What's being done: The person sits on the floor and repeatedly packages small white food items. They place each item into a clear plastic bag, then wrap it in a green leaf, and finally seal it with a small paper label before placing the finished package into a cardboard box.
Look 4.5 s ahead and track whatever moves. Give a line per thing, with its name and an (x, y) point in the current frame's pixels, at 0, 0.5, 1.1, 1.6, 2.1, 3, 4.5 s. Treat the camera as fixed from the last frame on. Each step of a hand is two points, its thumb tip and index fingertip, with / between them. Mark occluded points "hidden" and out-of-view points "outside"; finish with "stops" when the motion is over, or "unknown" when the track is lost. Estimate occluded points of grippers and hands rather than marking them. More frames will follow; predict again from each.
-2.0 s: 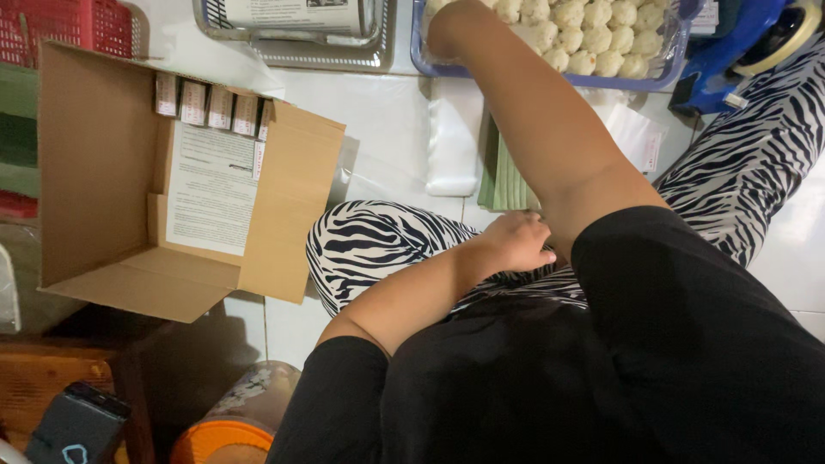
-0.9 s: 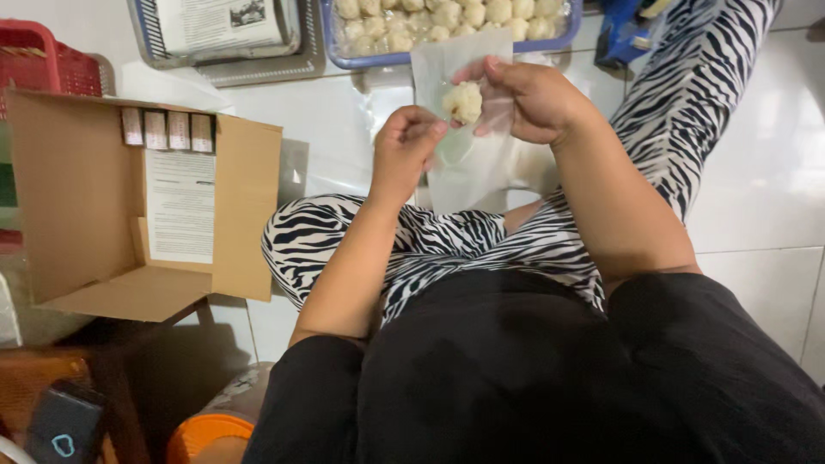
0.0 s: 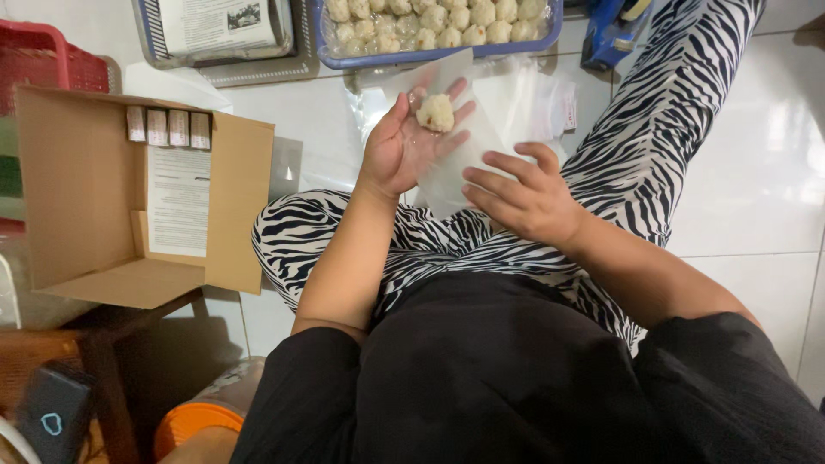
white rice ball: (436, 112) (459, 151) (471, 146) (479, 142) (485, 139) (493, 135) (469, 152)
translucent plastic sheet: (445, 129) (467, 143) (474, 134) (462, 134) (450, 146) (494, 138) (468, 150)
green leaf wrapper: hidden hidden hidden hidden hidden (412, 127) (469, 140)
left hand: (402, 94)/(433, 78) (442, 152)/(466, 123) (471, 160)/(473, 139) (469, 143)/(473, 124) (444, 139)/(457, 127) (418, 122)/(410, 113) (469, 155)/(476, 136)
right hand: (478, 209)/(468, 186) (467, 111)/(473, 103) (478, 126)/(479, 74) (480, 124)/(478, 113) (481, 167)/(467, 137) (493, 136)/(489, 125) (478, 191)/(462, 172)

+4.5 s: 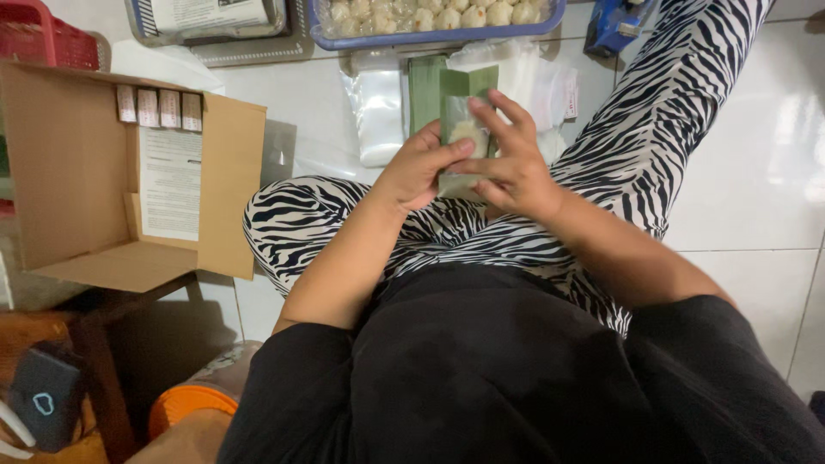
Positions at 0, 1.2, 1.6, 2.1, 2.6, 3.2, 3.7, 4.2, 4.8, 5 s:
green leaf wrapper: (467, 126) (479, 148) (469, 160) (464, 141) (465, 129) (485, 129) (492, 127) (465, 127) (457, 126) (454, 127)
small clear plastic bag: hidden hidden hidden hidden hidden (379, 113) (377, 115) (392, 148) (441, 140) (446, 143)
left hand: (467, 142)/(475, 123) (475, 161)/(474, 143) (463, 163)/(470, 147) (444, 138)/(455, 125) (455, 164)/(454, 111) (374, 101)/(355, 107) (371, 99)/(365, 103) (384, 123)/(383, 79) (450, 128)/(436, 116) (446, 131)/(432, 115)
right hand: (475, 180)/(459, 160) (492, 155)/(489, 146) (483, 167)/(471, 146) (470, 175)/(450, 144) (473, 139)/(470, 108) (496, 133)/(487, 117) (502, 130)/(494, 114) (481, 127)/(466, 117) (471, 131)/(464, 111) (468, 128)/(456, 105)

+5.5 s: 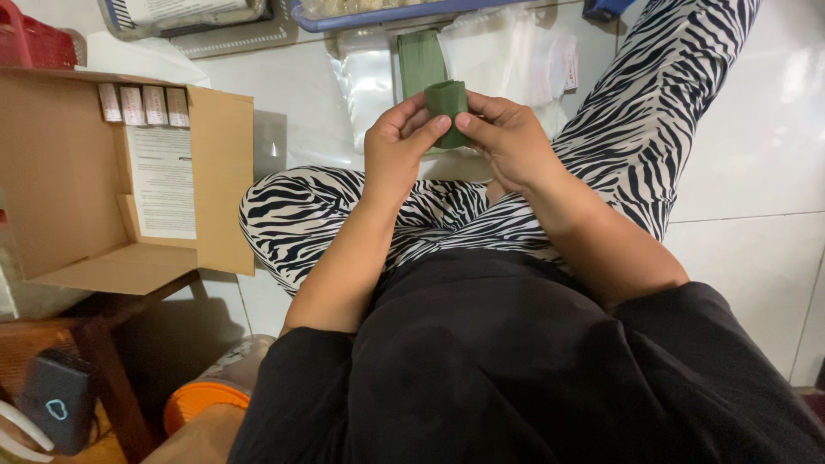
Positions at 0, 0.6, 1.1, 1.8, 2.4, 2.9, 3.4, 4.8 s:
green leaf wrapper: (446, 112) (409, 111) (389, 103) (394, 108) (422, 107) (419, 111) (424, 112) (450, 117)
small clear plastic bag: (446, 119) (417, 102) (399, 94) (402, 101) (431, 102) (430, 109) (431, 110) (450, 121)
white paper label with red print: hidden hidden hidden (561, 67) (452, 96) (435, 107) (431, 110) (454, 128)
left hand: (441, 122)/(435, 92) (399, 116)/(397, 97) (381, 105)/(380, 89) (387, 109)/(386, 93) (417, 113)/(399, 84) (430, 115)/(402, 78) (430, 114)/(401, 78) (444, 125)/(443, 106)
right hand: (463, 117)/(450, 95) (522, 74)/(538, 63) (463, 137)/(465, 102) (562, 64)/(575, 65) (465, 96)/(467, 97) (447, 109)/(454, 103) (441, 112)/(447, 108) (461, 118)/(459, 101)

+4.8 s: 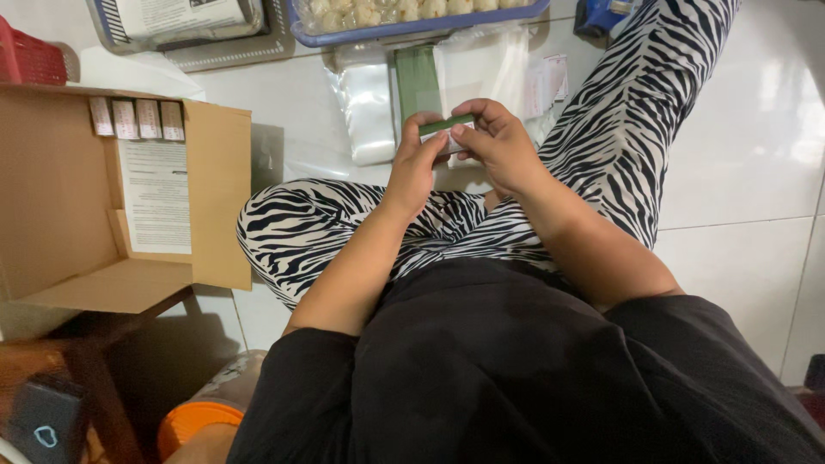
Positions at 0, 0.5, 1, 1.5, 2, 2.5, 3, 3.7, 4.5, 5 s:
green leaf wrapper: (446, 129) (447, 138) (447, 145) (436, 143) (448, 135) (450, 146) (451, 146) (412, 128) (420, 122) (435, 127)
small clear plastic bag: (446, 133) (447, 137) (448, 140) (436, 135) (448, 135) (450, 146) (451, 146) (412, 128) (420, 122) (435, 127)
left hand: (440, 136)/(439, 117) (436, 131)/(438, 119) (438, 133)/(437, 112) (433, 133)/(434, 125) (439, 152)/(440, 128) (446, 162)/(440, 128) (445, 159)/(438, 130) (412, 133)/(392, 96) (419, 133)/(397, 94) (442, 137)/(423, 103)
right hand: (458, 130)/(455, 113) (453, 131)/(452, 118) (452, 136)/(451, 123) (452, 161)/(454, 141) (455, 152)/(452, 125) (458, 154)/(455, 135) (458, 154)/(473, 86) outside (567, 35)/(571, 33) (453, 120)/(472, 51)

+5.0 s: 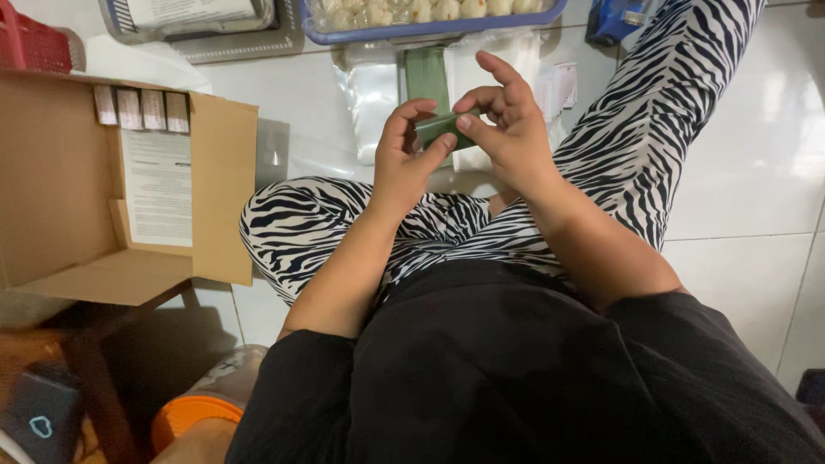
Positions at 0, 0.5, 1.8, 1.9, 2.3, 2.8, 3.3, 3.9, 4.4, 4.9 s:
green leaf wrapper: (443, 130) (451, 122) (468, 155) (467, 151) (470, 158) (445, 162) (174, 97) (201, 156) (194, 154) (185, 152)
small clear plastic bag: (443, 130) (451, 122) (468, 155) (467, 151) (469, 153) (445, 157) (171, 98) (198, 154) (191, 153) (181, 152)
white paper label with red print: hidden hidden hidden hidden (469, 147) (444, 153) (165, 105) (195, 152) (187, 152) (178, 152)
translucent plastic sheet: hidden hidden hidden hidden hidden hidden hidden hidden (505, 108) (488, 111)
left hand: (450, 141)/(432, 105) (452, 139)/(441, 122) (467, 168)/(460, 131) (467, 168)/(457, 123) (459, 185)/(452, 128) (443, 189)/(439, 129) (214, 116)/(170, 89) (201, 150)/(184, 139) (163, 97)/(130, 88) (494, 114)/(485, 104)
right hand: (462, 124)/(484, 56) (485, 139)/(493, 99) (490, 177)/(476, 128) (492, 152)/(467, 123) (483, 181)/(476, 120) (457, 188)/(452, 114) (460, 143)/(454, 66) (475, 121)/(475, 57) (516, 111)/(555, 102) (500, 100)/(514, 104)

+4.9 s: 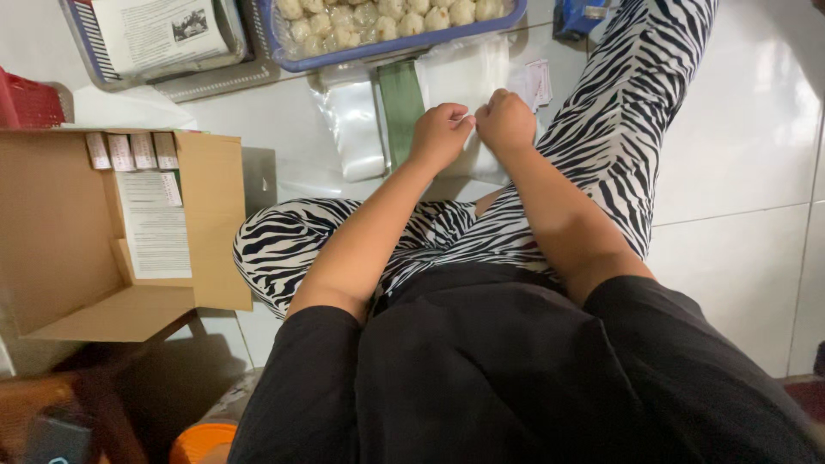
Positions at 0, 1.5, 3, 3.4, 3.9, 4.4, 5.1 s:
translucent plastic sheet: (469, 113) (445, 7) (421, 114) (401, 112) (418, 99) (423, 105) (410, 124)
white rice ball: hidden hidden (414, 116) (393, 100) (418, 118) (420, 126) hidden
left hand: (473, 117)/(464, 108) (490, 160)/(491, 147) (383, 99)/(418, 79) (356, 91)/(384, 62) (384, 130)/(409, 92) (422, 130)/(421, 109) (408, 131)/(419, 109)
right hand: (478, 103)/(493, 105) outside (419, 114)/(435, 74) (456, 178)/(439, 157) (433, 79)/(440, 76) (423, 101)/(423, 54) (435, 139)/(422, 128)

